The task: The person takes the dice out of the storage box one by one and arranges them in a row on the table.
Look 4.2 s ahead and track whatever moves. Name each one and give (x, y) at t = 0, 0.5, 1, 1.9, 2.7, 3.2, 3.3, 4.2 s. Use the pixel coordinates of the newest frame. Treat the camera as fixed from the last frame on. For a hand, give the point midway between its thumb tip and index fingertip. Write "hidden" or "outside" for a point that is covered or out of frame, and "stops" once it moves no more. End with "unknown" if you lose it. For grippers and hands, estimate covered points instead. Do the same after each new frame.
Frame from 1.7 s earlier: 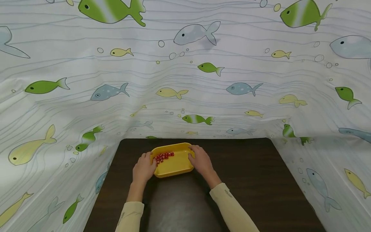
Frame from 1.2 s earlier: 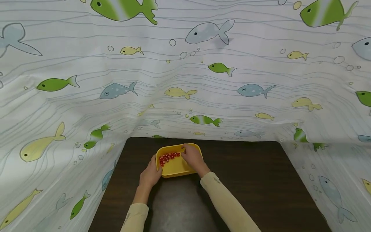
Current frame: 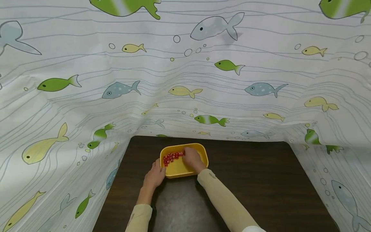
red die with white dots: (184, 153) (192, 150) (205, 146) (214, 157) (214, 157) stops
right hand: (179, 157) (187, 152) (201, 148) (209, 159) (209, 159) (205, 150) (202, 149) (179, 156)

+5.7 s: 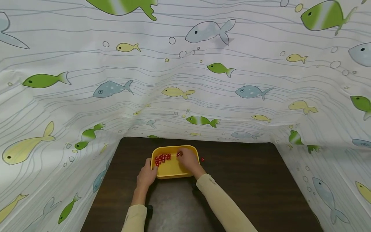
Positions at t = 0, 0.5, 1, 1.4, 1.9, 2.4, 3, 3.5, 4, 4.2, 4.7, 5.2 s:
red die with white dots: (179, 155) (185, 151) (194, 148) (200, 149) (205, 152) (207, 158) stops
right hand: (174, 157) (181, 153) (191, 150) (197, 150) (203, 153) (205, 158) (204, 161) (203, 160) (209, 159) (205, 155) (190, 151) (175, 157)

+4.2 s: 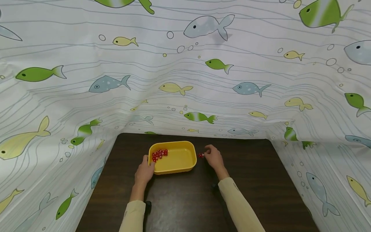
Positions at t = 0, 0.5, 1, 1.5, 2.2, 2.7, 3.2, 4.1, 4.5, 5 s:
red die with white dots: hidden hidden (166, 154) (166, 154) (166, 155) (168, 156) (169, 155) (183, 146) (196, 144) (206, 149)
right hand: (203, 152) (187, 147) (172, 153) (164, 156) (162, 158) (163, 160) (163, 158) (179, 147) (192, 145) (204, 150)

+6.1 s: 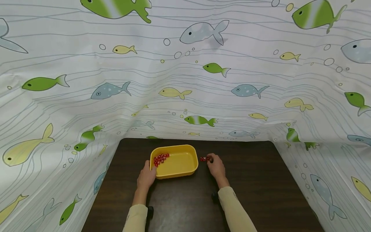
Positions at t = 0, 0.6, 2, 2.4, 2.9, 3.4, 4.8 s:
red die with white dots: hidden hidden hidden hidden (163, 162) (164, 163) (170, 156)
right hand: (205, 160) (204, 155) (163, 161) (159, 164) (160, 166) (159, 169) (164, 159)

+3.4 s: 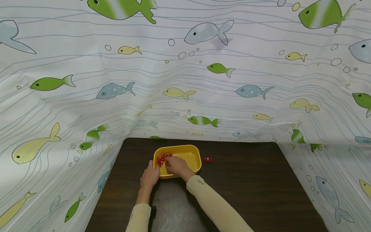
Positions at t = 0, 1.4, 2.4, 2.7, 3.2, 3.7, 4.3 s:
red die with white dots: (168, 163) (174, 156) (201, 150) (209, 152) (214, 157) (213, 160) (213, 160)
right hand: (162, 168) (167, 159) (198, 150) (206, 152) (212, 158) (211, 161) (212, 157)

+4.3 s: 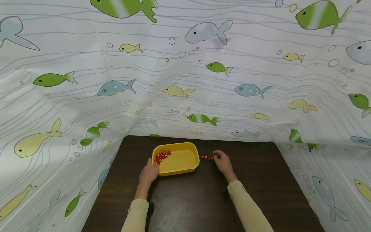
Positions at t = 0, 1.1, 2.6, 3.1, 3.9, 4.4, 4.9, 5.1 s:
red die with white dots: hidden hidden (160, 161) (161, 159) (176, 151) (190, 147) (203, 145) (208, 148)
right hand: (210, 155) (167, 159) (157, 166) (158, 163) (170, 152) (185, 149) (199, 147) (205, 149)

